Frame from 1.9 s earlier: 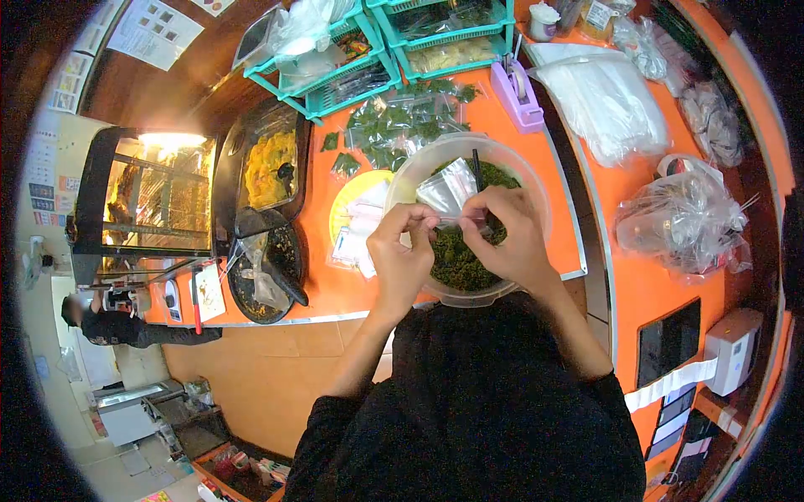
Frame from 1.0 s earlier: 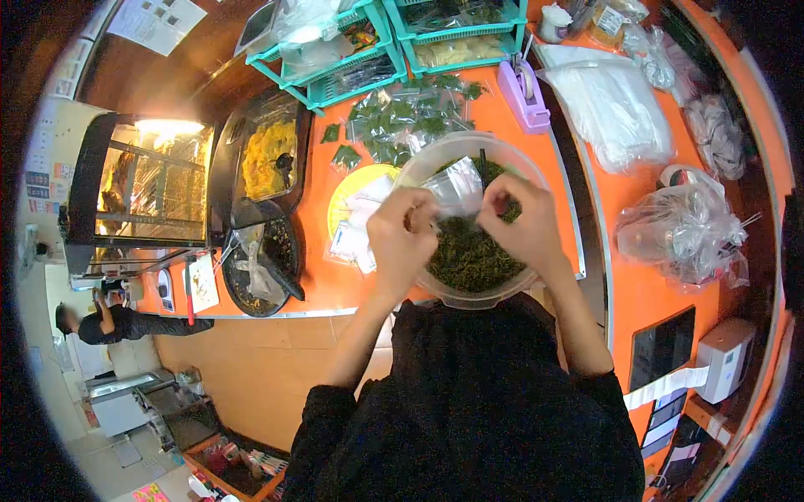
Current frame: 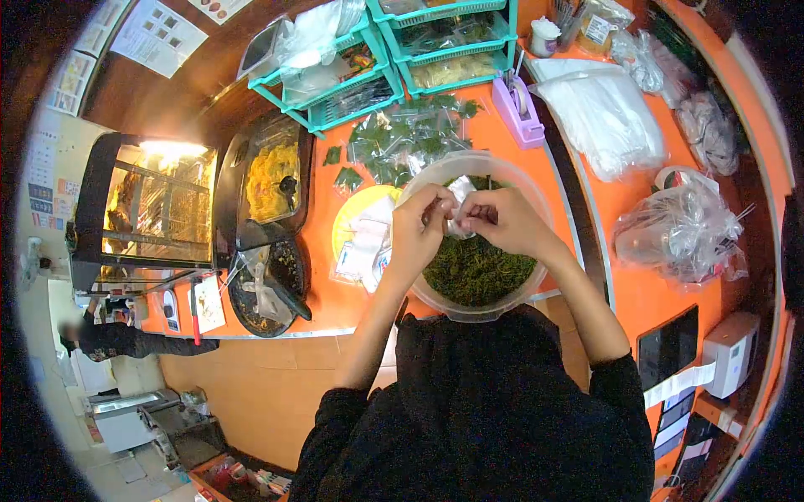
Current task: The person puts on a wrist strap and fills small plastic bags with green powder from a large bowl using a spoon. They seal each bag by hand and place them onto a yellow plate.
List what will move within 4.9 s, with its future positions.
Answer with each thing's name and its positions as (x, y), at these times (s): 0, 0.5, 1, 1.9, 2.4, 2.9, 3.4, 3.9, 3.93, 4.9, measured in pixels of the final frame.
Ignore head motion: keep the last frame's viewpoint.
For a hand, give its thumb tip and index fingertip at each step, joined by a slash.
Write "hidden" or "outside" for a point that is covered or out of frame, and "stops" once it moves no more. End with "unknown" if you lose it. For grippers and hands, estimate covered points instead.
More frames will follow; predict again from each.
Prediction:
black-handled spoon: (487, 183) (487, 183) (487, 183) (487, 183) (487, 183) (487, 183) (487, 183) (487, 183) (487, 183) (496, 223)
small clear zip bag: (457, 218) (456, 227) (456, 219) (471, 219) (465, 218) (468, 235) (476, 244) (473, 234) (472, 234) (442, 234)
left hand: (450, 200)/(450, 191) (462, 236)/(454, 239) (449, 223)/(440, 207) (461, 226)/(459, 222) (461, 221)/(465, 223) (468, 235)/(469, 233) (475, 255)/(480, 258) (470, 265)/(471, 214) (471, 272)/(473, 216) (466, 251)/(449, 210)
right hand: (464, 223)/(467, 219) (464, 231)/(472, 229) (470, 212)/(471, 208) (481, 211)/(485, 209) (472, 217)/(478, 213) (482, 242)/(486, 232) (485, 257)/(496, 248) (486, 232)/(504, 231) (486, 232)/(504, 232) (502, 212)/(491, 205)

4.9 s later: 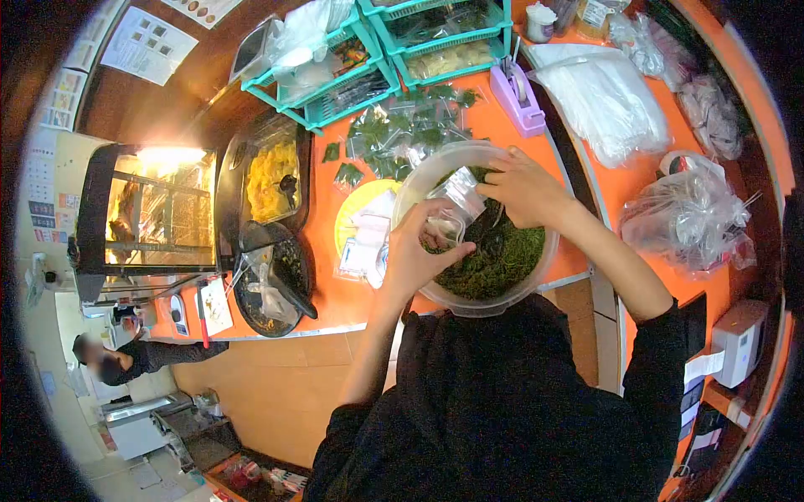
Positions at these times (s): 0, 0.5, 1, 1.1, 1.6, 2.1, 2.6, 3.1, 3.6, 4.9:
black-handled spoon: (499, 215) (502, 216) (506, 218) (494, 221) (531, 202) stops
small clear zip bag: (443, 228) (442, 221) (455, 230) (471, 235) (469, 228) (464, 220) (465, 224) (459, 231) (457, 237) (449, 239)
left hand: (469, 244)/(449, 203) (460, 236)/(445, 196) (471, 244)/(456, 208) (485, 247)/(472, 211) (486, 237)/(462, 216) (460, 231)/(454, 213) (448, 222)/(446, 217) (438, 226)/(440, 225) (441, 237)/(449, 233) (441, 232)/(443, 231)
right hand: (505, 202)/(493, 195) (503, 220)/(491, 215) (531, 204)/(532, 199) (521, 212)/(521, 206) (490, 240)/(484, 212) (489, 223)/(494, 213) (486, 223)/(494, 216) (471, 236)/(477, 225) (465, 243)/(471, 232) (457, 243)/(463, 232)

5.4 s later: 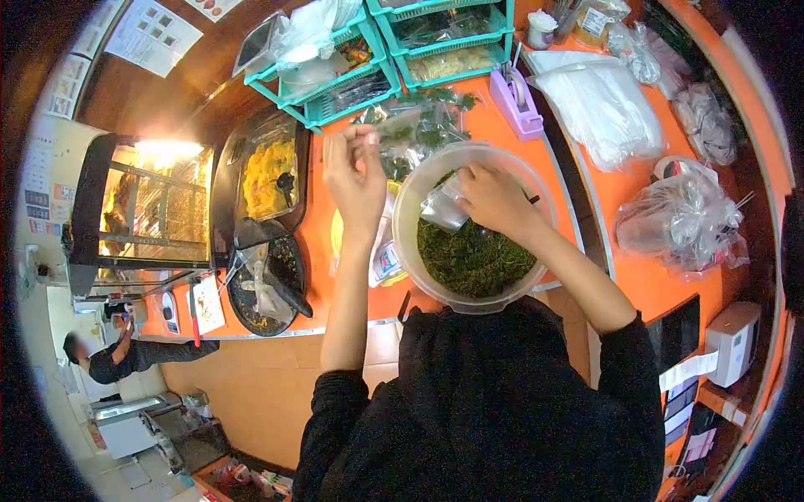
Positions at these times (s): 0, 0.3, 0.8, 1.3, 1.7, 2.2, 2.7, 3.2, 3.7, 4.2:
black-handled spoon: (533, 200) (533, 200) (533, 200) (533, 200) (533, 200) (517, 209) (505, 216) (497, 224) (490, 209) (488, 237)
small clear zip bag: hidden (453, 195) (471, 208) (467, 219) (467, 234) (480, 219) (422, 217) (428, 221) (462, 229) (469, 222)
left hand: (376, 139)/(374, 135) (417, 190)/(408, 168) (463, 197)/(463, 202) (467, 225)/(464, 233) (451, 240)/(446, 235) (483, 231)/(466, 179) (442, 222)/(423, 182) (446, 233)/(428, 187) (474, 241)/(465, 203) (474, 234)/(457, 214)
right hand: (465, 190)/(469, 181) (473, 193)/(478, 189) (472, 224)/(476, 219) (470, 233)/(485, 231) (480, 226)/(487, 221) (495, 205)/(495, 197) (522, 214)/(512, 204) (516, 220)/(510, 218) (521, 217)/(510, 199) (478, 231)/(479, 213)

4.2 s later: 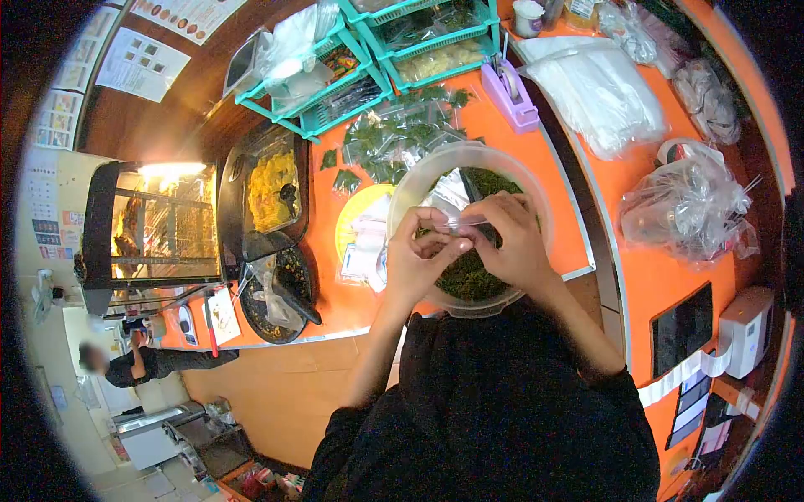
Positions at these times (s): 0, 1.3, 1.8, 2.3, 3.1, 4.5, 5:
small clear zip bag: hidden hidden (448, 200) (443, 210) (490, 242) (507, 283) (480, 247)
left hand: (463, 240)/(445, 220) (379, 187)/(348, 164) (420, 210)/(421, 197) (429, 196)/(431, 194) (490, 246)/(476, 254) (507, 278)/(498, 284) (486, 256)/(492, 240)
right hand: (467, 236)/(466, 218) (450, 196)/(449, 188) (462, 185)/(465, 182) (451, 215)/(456, 210) (496, 260)/(504, 260) (512, 291)/(512, 293) (526, 273)/(531, 266)

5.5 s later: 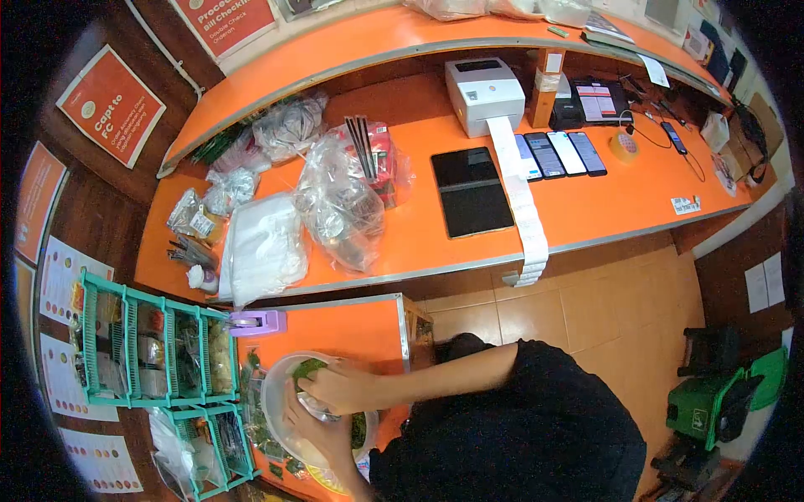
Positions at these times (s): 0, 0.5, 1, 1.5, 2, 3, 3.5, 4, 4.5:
black-handled spoon: hidden (321, 382) (325, 381) (338, 375) (314, 359) (292, 388) stops
small clear zip bag: (310, 404) (280, 431) (274, 439) (275, 434) (304, 425) (291, 417) (300, 421) (317, 425) hidden
left hand: (332, 396)/(290, 386) (286, 418)/(269, 419) (273, 427)/(259, 431) (279, 422)/(265, 427) (318, 419)/(292, 418) (294, 422)/(293, 421) (305, 425)/(301, 425) (318, 427)/(317, 427) (347, 421)/(305, 407)
right hand: (324, 396)/(305, 382) (306, 371)/(302, 369) (307, 387)/(296, 396) (321, 378)/(313, 383) (294, 376)/(293, 371) (292, 409)/(290, 404) (304, 420)/(297, 418) (317, 430)/(310, 427) (402, 364)/(410, 358)

